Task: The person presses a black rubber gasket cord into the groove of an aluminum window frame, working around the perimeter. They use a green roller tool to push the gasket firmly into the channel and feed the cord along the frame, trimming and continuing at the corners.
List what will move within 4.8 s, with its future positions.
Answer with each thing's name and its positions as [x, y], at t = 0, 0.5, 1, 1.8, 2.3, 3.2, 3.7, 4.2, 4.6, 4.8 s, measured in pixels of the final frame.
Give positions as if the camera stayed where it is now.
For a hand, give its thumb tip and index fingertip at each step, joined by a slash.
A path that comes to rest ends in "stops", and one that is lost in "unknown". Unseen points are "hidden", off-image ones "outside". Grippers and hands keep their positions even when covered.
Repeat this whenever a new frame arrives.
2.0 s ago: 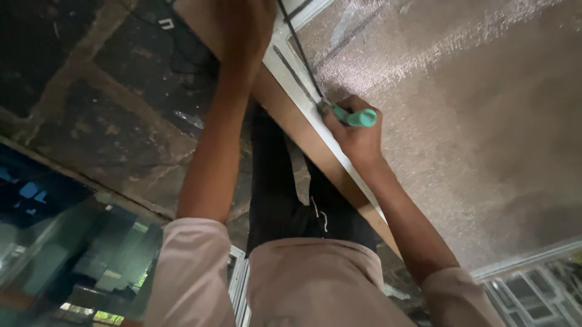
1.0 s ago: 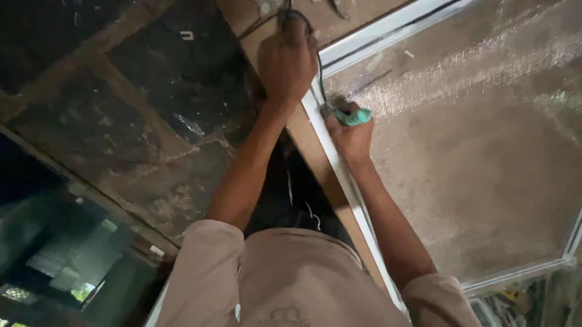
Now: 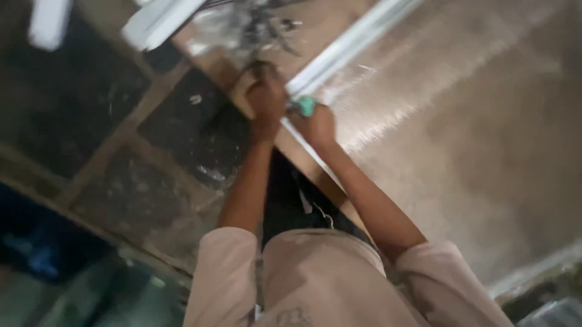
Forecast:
green roller tool: [304, 106] [415, 220] [389, 262] [368, 245] [367, 226] [375, 211] [398, 198] [356, 224] [334, 222] [344, 225]
black rubber gasket cord: [264, 65] [286, 99] [330, 169] [344, 191] [352, 205] [375, 185] [372, 180] [337, 199] stops
large aluminum window frame with mesh: [464, 136] [464, 136] [506, 230] [475, 237] [453, 233] stops
left hand: [283, 63]/[272, 58] [312, 117]/[290, 94] [352, 193]/[337, 178] [360, 192]/[349, 177] [363, 209]/[348, 201] [387, 191]/[372, 183] [389, 186]/[372, 179] [343, 181]/[330, 185] [331, 175]/[331, 187] [332, 185]/[335, 187]
right hand: [286, 110]/[294, 103] [401, 208]/[402, 207] [383, 247]/[384, 248] [359, 239]/[350, 241] [357, 215]/[356, 223] [362, 202]/[365, 209] [384, 187]/[382, 195] [354, 224]/[363, 216] [344, 226]/[350, 218] [349, 227]/[354, 217]

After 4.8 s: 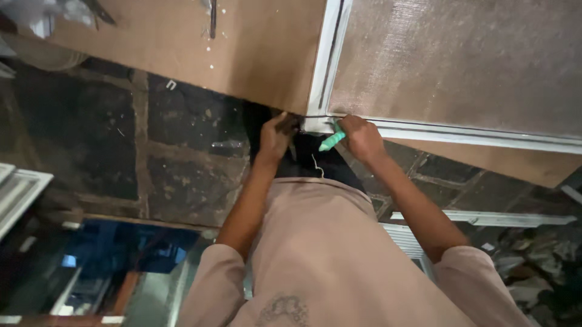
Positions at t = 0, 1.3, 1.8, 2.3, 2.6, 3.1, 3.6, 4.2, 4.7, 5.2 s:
green roller tool: [333, 139] [340, 142] [312, 135] [341, 125] [342, 124] [334, 122] [333, 130] [334, 147] [331, 117] [339, 129]
black rubber gasket cord: [302, 116] [300, 120] [290, 124] [361, 42] [333, 34] [349, 35] [343, 31] [333, 31] stops
left hand: [286, 101]/[294, 101] [284, 124]/[286, 118] [303, 133]/[302, 126] [362, 60]/[373, 57] [349, 48]/[351, 49] [355, 62]/[359, 57] [350, 53]/[354, 52] [344, 56]/[344, 54] [348, 57]/[343, 56] [347, 53]/[339, 55]
right hand: [340, 137]/[339, 125] [336, 135]/[341, 126] [324, 127]/[326, 115] [323, 121]/[328, 121] [321, 122]/[327, 130] [318, 119]/[327, 123] [319, 121]/[326, 122] [318, 128]/[323, 129] [314, 114]/[324, 123] [318, 123]/[326, 125]

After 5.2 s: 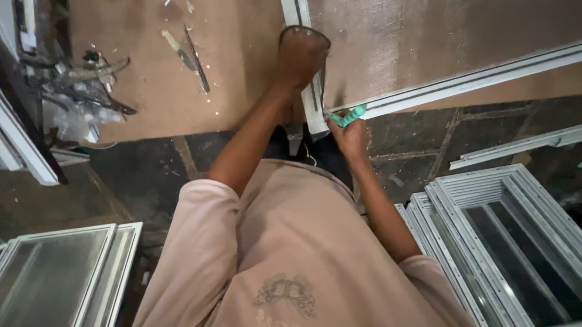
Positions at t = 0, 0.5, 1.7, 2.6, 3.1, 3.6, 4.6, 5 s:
green roller tool: [349, 116] [340, 109] [336, 98] [329, 104] [328, 96] [357, 93] [340, 55] [346, 49]
black rubber gasket cord: [309, 29] [311, 29] [300, 11] outside outside [260, 91] [250, 88] [247, 89]
left hand: [328, 47]/[321, 52] [330, 51]/[329, 47] [326, 40]/[323, 35] [315, 2]/outside outside [243, 107]/[227, 95] [311, 40]/[303, 57] [308, 41]/[304, 59]
right hand: [326, 119]/[335, 117] [323, 115]/[333, 115] [315, 95]/[326, 102] [310, 96]/[320, 104] [311, 91]/[320, 97] [331, 89]/[336, 95] [314, 52]/[326, 62] [314, 52]/[320, 58]

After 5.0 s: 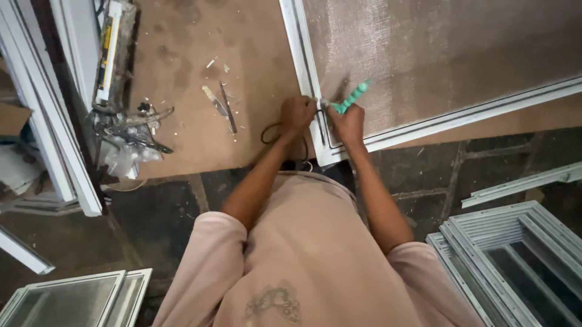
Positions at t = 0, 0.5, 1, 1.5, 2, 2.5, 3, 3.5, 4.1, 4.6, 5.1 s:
green roller tool: [351, 98] [337, 97] [332, 73] [326, 50] [323, 15] outside outside outside outside outside outside
black rubber gasket cord: [267, 134] [288, 124] stops
left hand: [319, 93]/[316, 107] [321, 90]/[314, 103] [315, 64]/[301, 69] [304, 20]/[289, 28] outside/[284, 2] outside outside outside outside outside outside/[266, 7]
right hand: [324, 101]/[329, 106] [319, 104]/[332, 108] [313, 77]/[326, 73] [308, 56]/[322, 53] [304, 20]/[321, 24] outside/[316, 2] [300, 0]/[317, 2] outside outside outside outside

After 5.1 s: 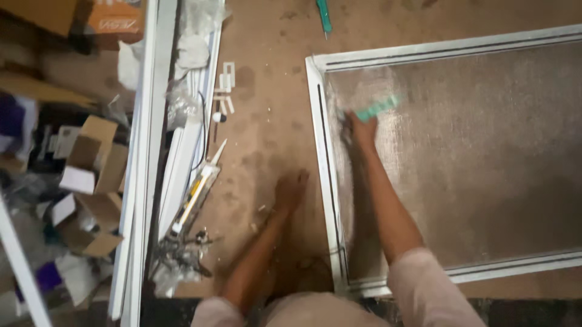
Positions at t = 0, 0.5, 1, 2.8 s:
green roller tool: [373, 110] [332, 309] [321, 306] [406, 312]
left hand: [310, 169]/[309, 178] [300, 237]/[315, 249] [294, 244]/[295, 247] unknown
right hand: [343, 109]/[345, 115] [330, 307]/[325, 296] [330, 303]/[329, 296] [375, 315]/[375, 312]

